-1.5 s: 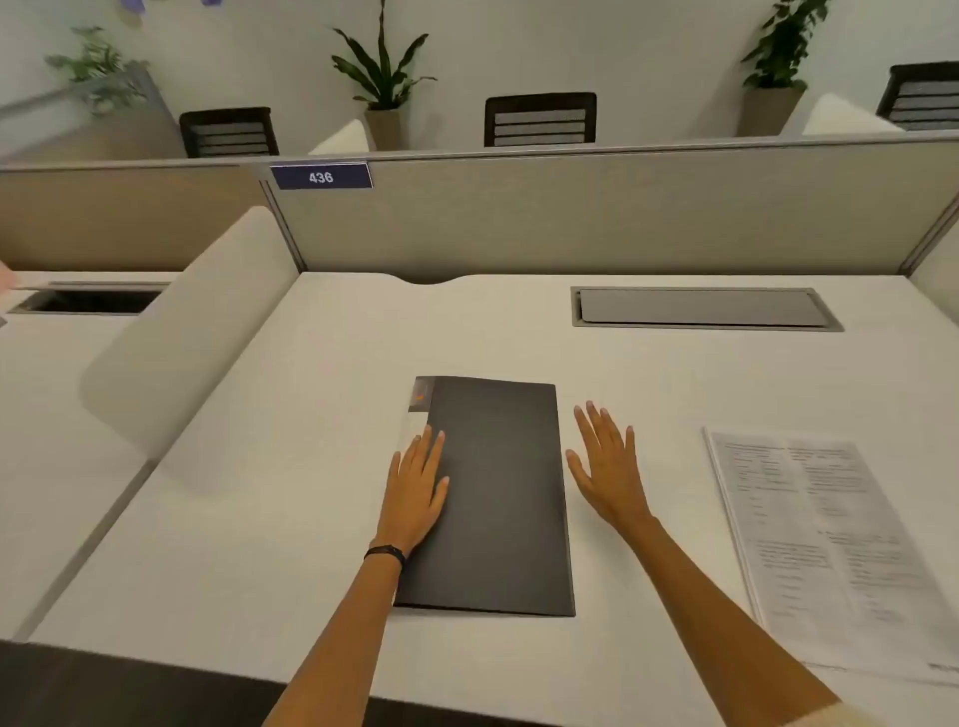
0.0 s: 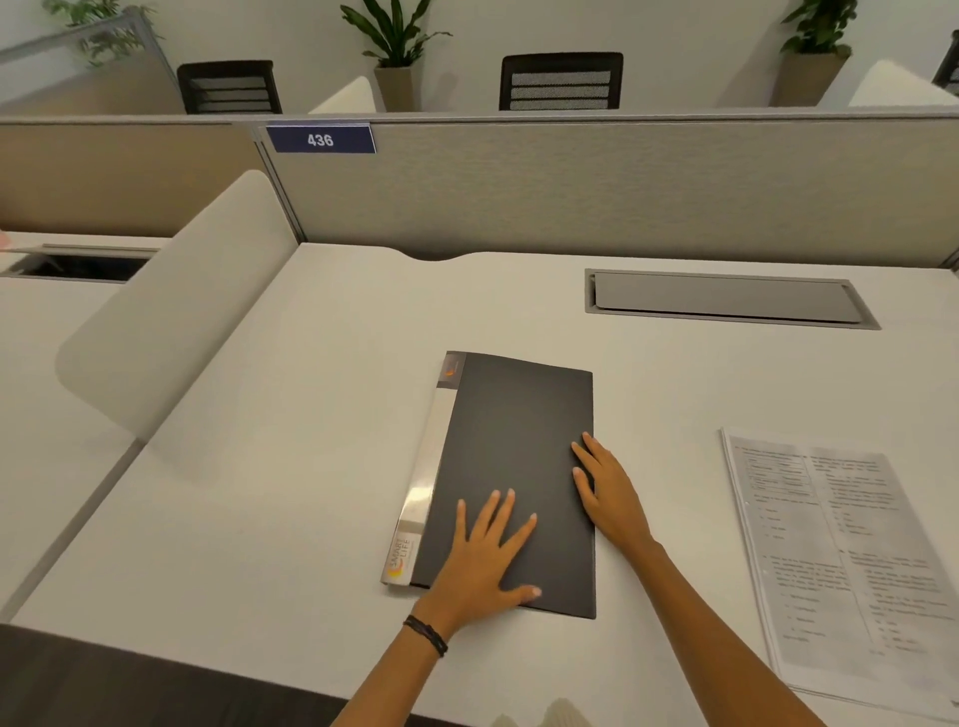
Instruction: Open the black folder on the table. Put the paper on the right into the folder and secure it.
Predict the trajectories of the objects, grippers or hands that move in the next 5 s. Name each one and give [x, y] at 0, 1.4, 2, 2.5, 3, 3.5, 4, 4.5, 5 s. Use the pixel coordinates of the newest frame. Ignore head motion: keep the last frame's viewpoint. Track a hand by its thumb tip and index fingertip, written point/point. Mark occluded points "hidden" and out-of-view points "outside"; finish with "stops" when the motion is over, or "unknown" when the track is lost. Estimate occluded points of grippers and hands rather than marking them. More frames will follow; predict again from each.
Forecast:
black folder: [501, 480] [497, 473] [436, 459] [417, 458] [415, 464] [418, 462] [420, 463] [422, 472] [423, 477]
left hand: [538, 587]/[523, 520] [435, 520]/[436, 478] [313, 509]/[301, 491] [252, 506]/[212, 493] [270, 542]/[259, 544] [350, 482]/[328, 443] [397, 469]/[388, 443] [402, 484]/[383, 454] [394, 470]/[395, 464]
right hand: [576, 469]/[576, 441] [597, 470]/[584, 455] [597, 476]/[583, 461] [594, 475]/[584, 460] [596, 474]/[583, 462] [595, 468]/[587, 456] [595, 468]/[588, 454] [595, 468]/[590, 454] [542, 453]/[541, 426]

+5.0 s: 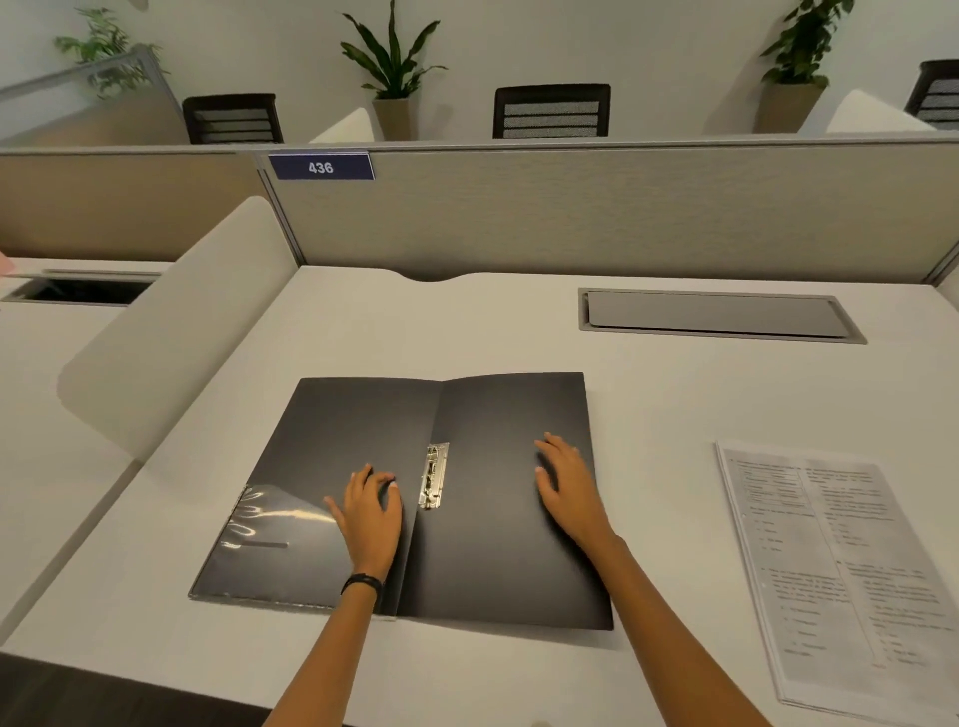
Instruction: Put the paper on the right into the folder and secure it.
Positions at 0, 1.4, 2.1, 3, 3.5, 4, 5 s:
left hand: [392, 488]/[393, 482] [428, 488]/[413, 428] [418, 467]/[418, 431] [444, 451]/[448, 442] [447, 441]/[449, 428] [626, 489]/[633, 468] [741, 498]/[724, 484]
right hand: [539, 468]/[538, 442] [417, 498]/[460, 434] [417, 473]/[458, 441] [444, 505]/[470, 456] [483, 478]/[500, 440] [707, 509]/[737, 478] [796, 531]/[790, 496]

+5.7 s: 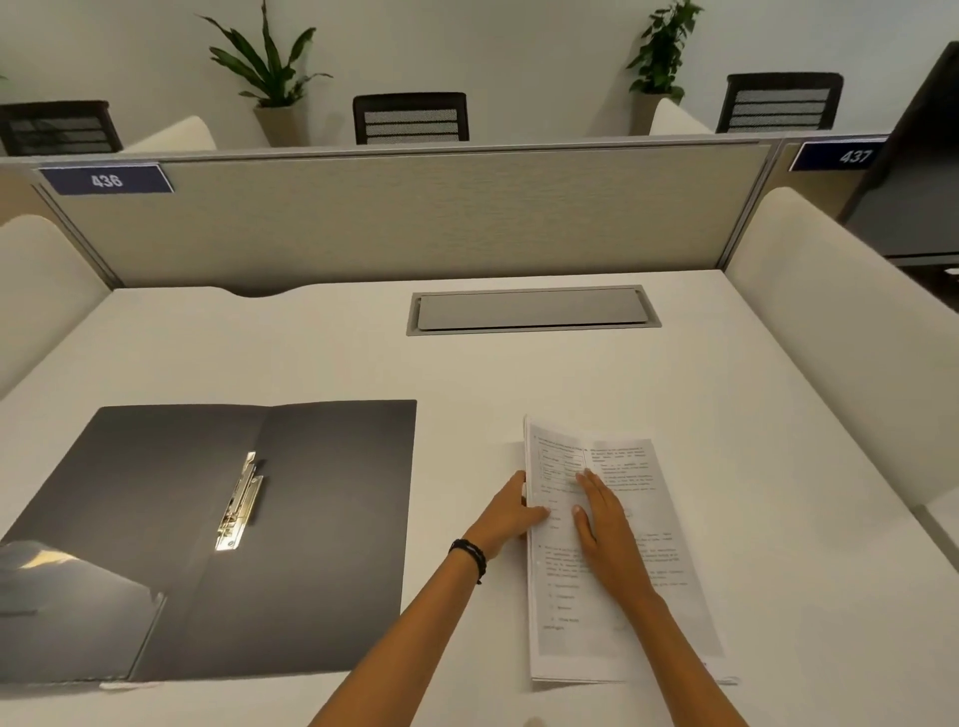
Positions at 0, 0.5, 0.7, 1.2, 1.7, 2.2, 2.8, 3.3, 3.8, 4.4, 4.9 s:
stack of printed paper: [611, 547] [586, 530] [522, 517] [381, 522] [340, 526] [344, 517] [352, 531] [347, 533] [355, 537] [349, 537] [327, 530]
left hand: [550, 505]/[544, 478] [523, 494]/[510, 472] [462, 482]/[449, 459] [310, 487]/[302, 464] [205, 494]/[214, 483] [225, 501]/[243, 486] [243, 481]/[253, 486] [274, 441]/[289, 432] [286, 429]/[291, 408] [280, 427]/[280, 397] [263, 586]/[246, 518]
right hand: [574, 507]/[579, 470] [584, 480]/[593, 446] [568, 468]/[595, 438] [424, 492]/[436, 468] [369, 499]/[386, 472] [365, 492]/[387, 464] [378, 489]/[395, 476] [394, 469]/[414, 462] [407, 435]/[420, 414] [407, 438]/[415, 410] [365, 551]/[393, 505]

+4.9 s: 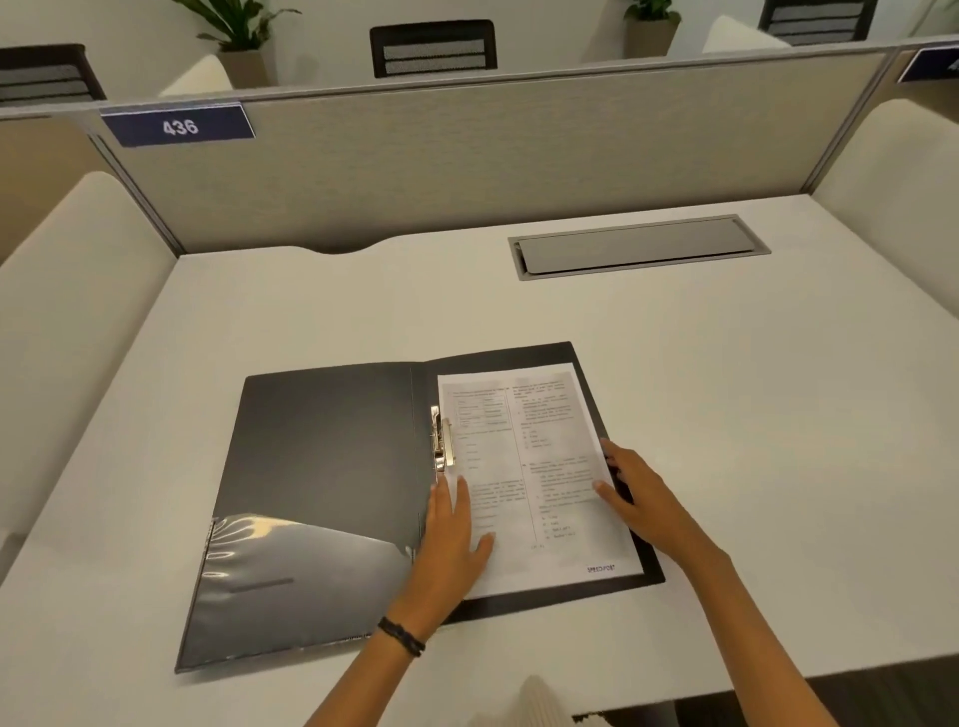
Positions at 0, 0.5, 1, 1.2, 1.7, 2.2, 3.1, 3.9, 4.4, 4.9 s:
stack of printed paper: [527, 472] [527, 472] [527, 469] [527, 465] [519, 448] stops
left hand: [495, 528]/[456, 468] [503, 587]/[459, 517] [495, 584]/[466, 524] [492, 578]/[465, 520] [487, 560]/[457, 496] [486, 567]/[462, 505] [477, 566]/[452, 504] [421, 413]/[415, 394] [422, 415]/[424, 415] [413, 410]/[426, 420]
right hand: [589, 485]/[596, 441] [599, 581]/[610, 481] [605, 569]/[614, 491] [603, 566]/[610, 490] [589, 539]/[599, 461] [595, 504]/[600, 464] [604, 483]/[605, 451] [513, 491]/[506, 454] stops

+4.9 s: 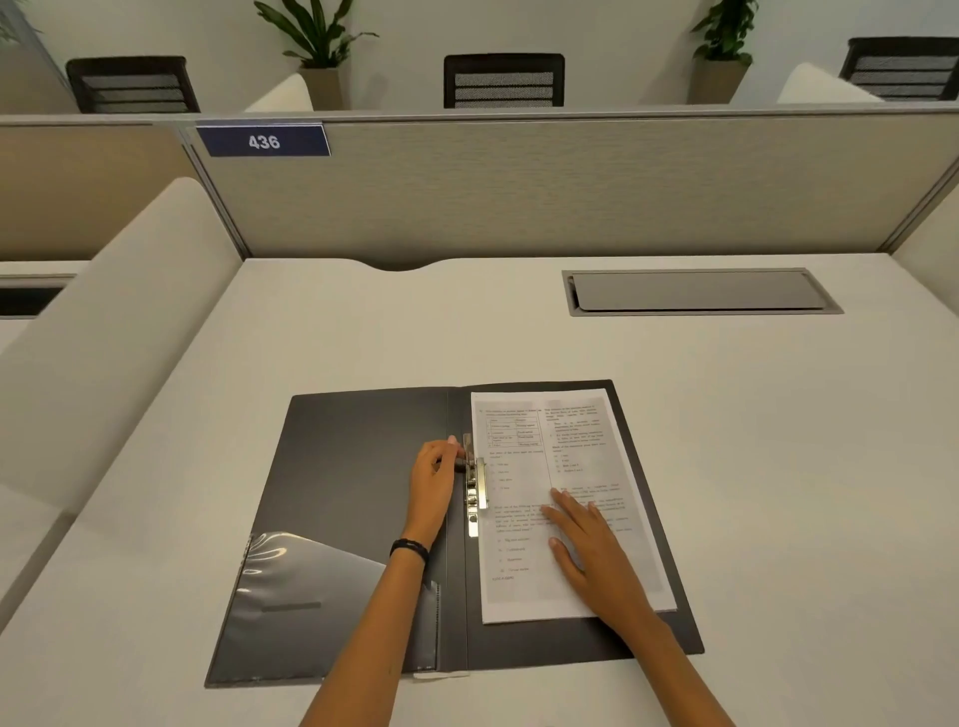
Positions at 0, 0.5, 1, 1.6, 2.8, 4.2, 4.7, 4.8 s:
left hand: [453, 441]/[465, 452] [471, 445]/[483, 431] [480, 482]/[488, 439] [476, 488]/[481, 433] [471, 464]/[482, 436] [380, 444]/[388, 423] [310, 477]/[278, 457] [300, 482]/[272, 462]
right hand: [548, 540]/[544, 502] [547, 541]/[542, 503] [546, 539]/[542, 503] [477, 526]/[466, 486] [463, 541]/[462, 527] [525, 539]/[520, 505] [626, 509]/[628, 482] [627, 507]/[627, 481]

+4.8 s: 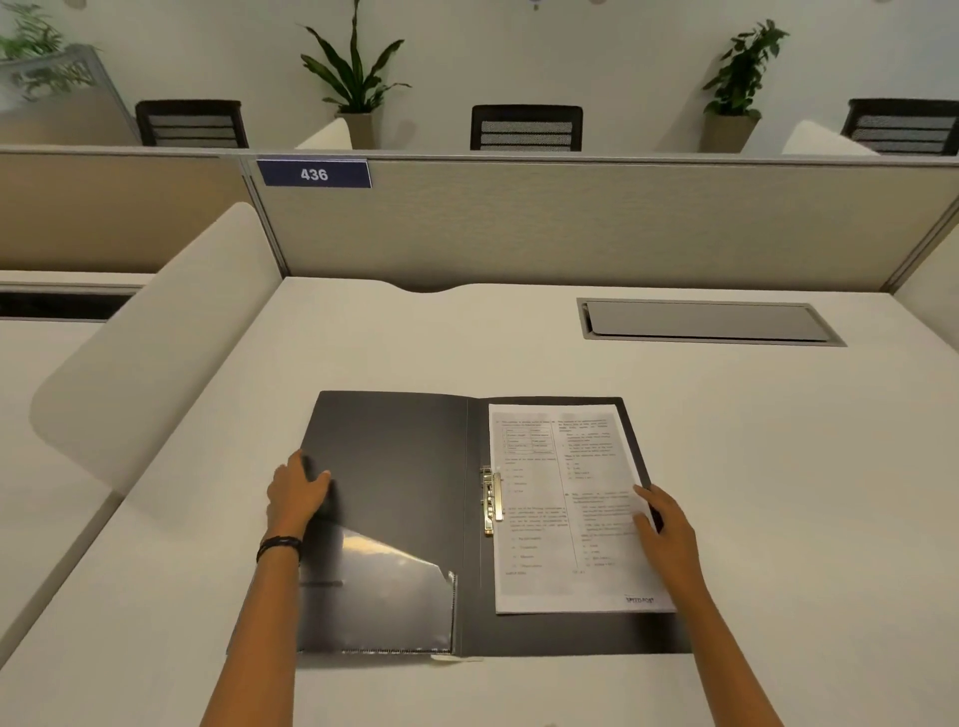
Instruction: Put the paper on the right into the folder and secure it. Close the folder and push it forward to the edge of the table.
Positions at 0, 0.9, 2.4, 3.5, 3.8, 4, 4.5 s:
black folder: [470, 517] [514, 523] [565, 519] [559, 451] [537, 406] [522, 379] [520, 357]
left hand: [330, 475]/[304, 456] [423, 383]/[417, 342] [497, 541]/[479, 491] [487, 493]/[482, 477] [467, 445]/[460, 429] [459, 416]/[453, 407] [466, 374]/[461, 363]
right hand: [634, 512]/[635, 489] [593, 478]/[574, 450] [653, 558]/[646, 523] [659, 520]/[657, 497] [630, 483]/[625, 448] [613, 446]/[605, 421] [594, 401]/[588, 388]

